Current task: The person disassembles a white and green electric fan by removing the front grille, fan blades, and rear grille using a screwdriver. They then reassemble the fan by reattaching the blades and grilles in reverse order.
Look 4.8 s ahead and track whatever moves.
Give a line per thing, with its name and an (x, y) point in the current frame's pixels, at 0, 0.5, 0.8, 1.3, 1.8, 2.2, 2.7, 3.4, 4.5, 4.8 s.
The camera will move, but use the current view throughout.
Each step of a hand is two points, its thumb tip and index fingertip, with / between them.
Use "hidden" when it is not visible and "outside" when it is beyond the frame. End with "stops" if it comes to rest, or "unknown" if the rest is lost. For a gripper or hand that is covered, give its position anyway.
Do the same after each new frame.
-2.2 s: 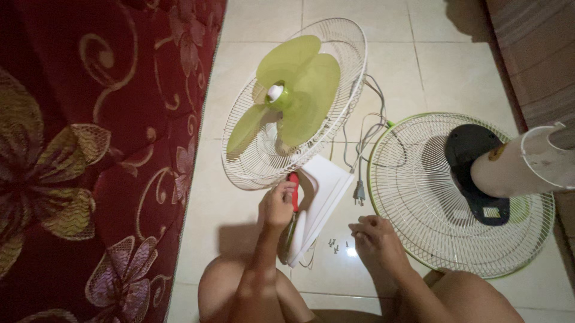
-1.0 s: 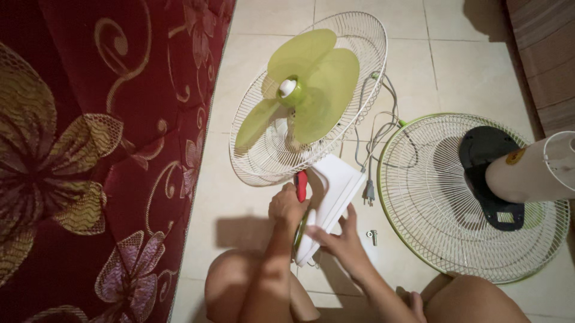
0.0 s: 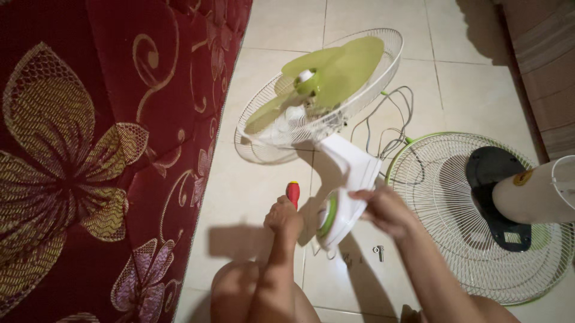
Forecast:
white fan head with green blades and rear grille: (320, 109) (316, 109) (313, 111) (324, 113) (335, 117) (335, 125) (341, 133) (339, 130) (316, 110) (313, 103)
red-handled screwdriver: (292, 202) (293, 206) (343, 241) stops
left hand: (295, 214)/(283, 203) (299, 222)/(283, 207) (291, 211)/(277, 206) (252, 183)/(242, 189) (264, 175)/(259, 171) (277, 191)/(267, 192) (290, 214)/(264, 208) (334, 190)/(316, 170) (334, 187)/(339, 155) (359, 145)/(357, 140)
right hand: (352, 194)/(353, 179) (404, 177)/(395, 155) (409, 168)/(409, 146) (430, 130)/(417, 108) (429, 106)/(418, 87) (442, 88)/(438, 78) (362, 143)/(368, 138) (366, 144)/(385, 127) (378, 130)/(390, 121) (373, 130)/(381, 112)

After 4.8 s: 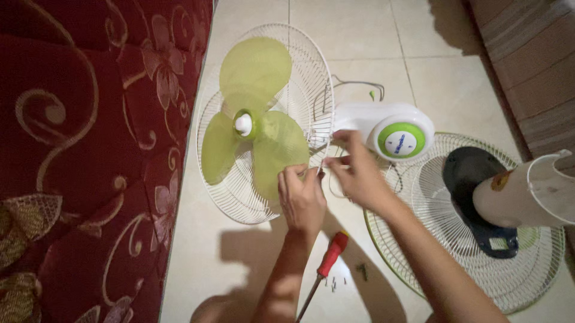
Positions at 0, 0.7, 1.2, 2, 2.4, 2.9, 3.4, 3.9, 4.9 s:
left hand: (320, 174)/(317, 169) (284, 166)/(283, 162) (265, 175)/(265, 169) (261, 189)/(259, 189) (263, 195)/(261, 193) (264, 196)/(263, 195) (264, 194)/(263, 195) (258, 192)/(256, 195) (254, 190)/(253, 191)
right hand: (332, 157)/(339, 137) (376, 163)/(407, 152) (372, 185)/(404, 179) (365, 194)/(397, 189) (340, 182)/(348, 159) (305, 170)/(300, 145) (302, 171)/(298, 145) (302, 167)/(296, 142) (301, 166)/(294, 145)

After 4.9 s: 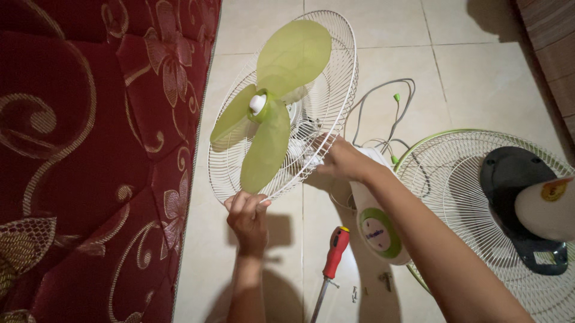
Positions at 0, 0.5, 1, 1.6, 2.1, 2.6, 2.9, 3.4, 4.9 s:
white fan head with green blades and rear grille: (284, 118) (284, 119) (289, 115) (287, 117) (296, 115) (295, 111) (297, 111) (296, 117) (302, 160)
left hand: (268, 197)/(266, 198) (260, 195)/(262, 197) (234, 189)/(234, 191) (275, 178)/(270, 180) (322, 123)/(307, 126) (332, 118)/(320, 118) (328, 130)/(318, 130) (329, 147)/(327, 146) (384, 250)/(383, 225)
right hand: (318, 168)/(310, 145) (315, 172)/(309, 138) (305, 176)/(309, 147) (317, 168)/(320, 138) (324, 169)/(331, 148) (332, 163)/(332, 138) (329, 166)/(333, 148) (336, 149)/(333, 134) (405, 170)/(419, 129)

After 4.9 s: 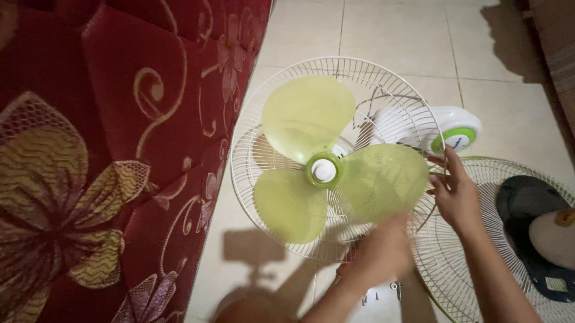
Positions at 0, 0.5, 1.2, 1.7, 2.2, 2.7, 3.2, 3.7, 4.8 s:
white fan head with green blades and rear grille: (337, 160) (345, 164) (345, 161) (349, 160) stops
left hand: (405, 245)/(405, 224) (290, 192)/(275, 184) (318, 188)/(303, 180) (337, 184)/(334, 179) (342, 196)/(348, 194) (349, 200)/(360, 190) (346, 199)/(363, 193) (347, 193)/(352, 186) (347, 191)/(345, 187)
right hand: (430, 178)/(447, 144) (448, 144)/(452, 117) (333, 173)/(354, 187) (339, 174)/(359, 182) (353, 193)/(365, 203) (354, 194)/(366, 205) (352, 194)/(365, 205) (345, 179)/(360, 189) (344, 179)/(366, 175)

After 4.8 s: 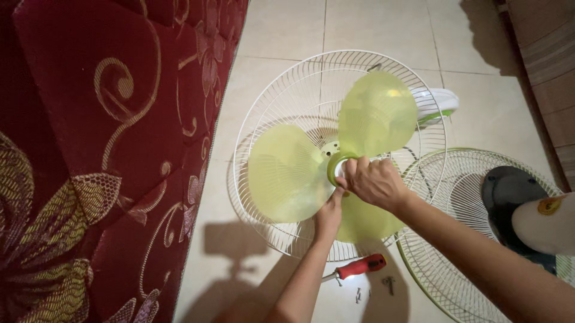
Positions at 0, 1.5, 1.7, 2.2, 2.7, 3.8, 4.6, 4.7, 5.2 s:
left hand: (340, 187)/(337, 183) (339, 189)/(338, 182) (340, 189)/(336, 181) (343, 187)/(340, 183) (340, 187)/(342, 181) (342, 208)/(339, 191) (345, 201)/(337, 197) (345, 232)/(334, 217) (351, 151)/(338, 139)
right hand: (338, 176)/(362, 171) (346, 162)/(364, 170) (349, 161)/(367, 177) (343, 165)/(367, 173) (340, 162)/(364, 165) (345, 157)/(363, 168) (388, 183)/(399, 174) (390, 179)/(397, 172) (342, 165)/(359, 172)

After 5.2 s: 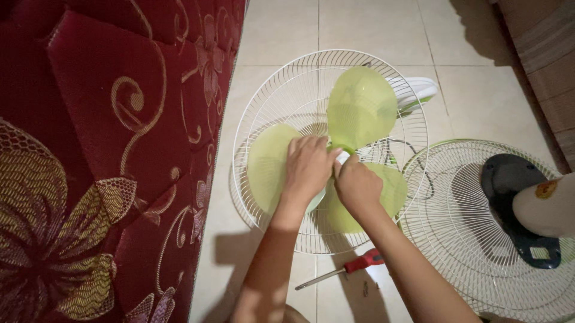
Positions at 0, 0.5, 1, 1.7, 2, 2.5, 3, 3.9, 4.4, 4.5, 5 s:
white fan head with green blades and rear grille: (334, 153) (332, 152) (338, 152) (337, 155) (341, 157) (333, 153) (334, 147) (325, 127) (313, 118) (317, 118) (332, 117)
red-handled screwdriver: (348, 267) (348, 267) (348, 267) (353, 271) (363, 268) (438, 246) (431, 247) (410, 262) stops
left hand: (339, 148)/(327, 138) (330, 156)/(323, 161) (327, 159)/(318, 165) (358, 248)/(347, 211) (362, 246)/(365, 220) (391, 246)/(392, 223) (367, 247)/(381, 230) (292, 169)/(309, 150) (283, 165)/(302, 146) (283, 163)/(301, 143) (278, 128)/(293, 113)
right hand: (335, 162)/(353, 168) (339, 170)/(344, 164) (354, 181)/(366, 171) (368, 273)/(359, 261) (374, 270)/(366, 258) (442, 269)/(449, 259) (428, 270)/(430, 268) (412, 282)/(420, 277) (458, 130)/(469, 128) (450, 133)/(465, 126) (450, 204)/(450, 201)

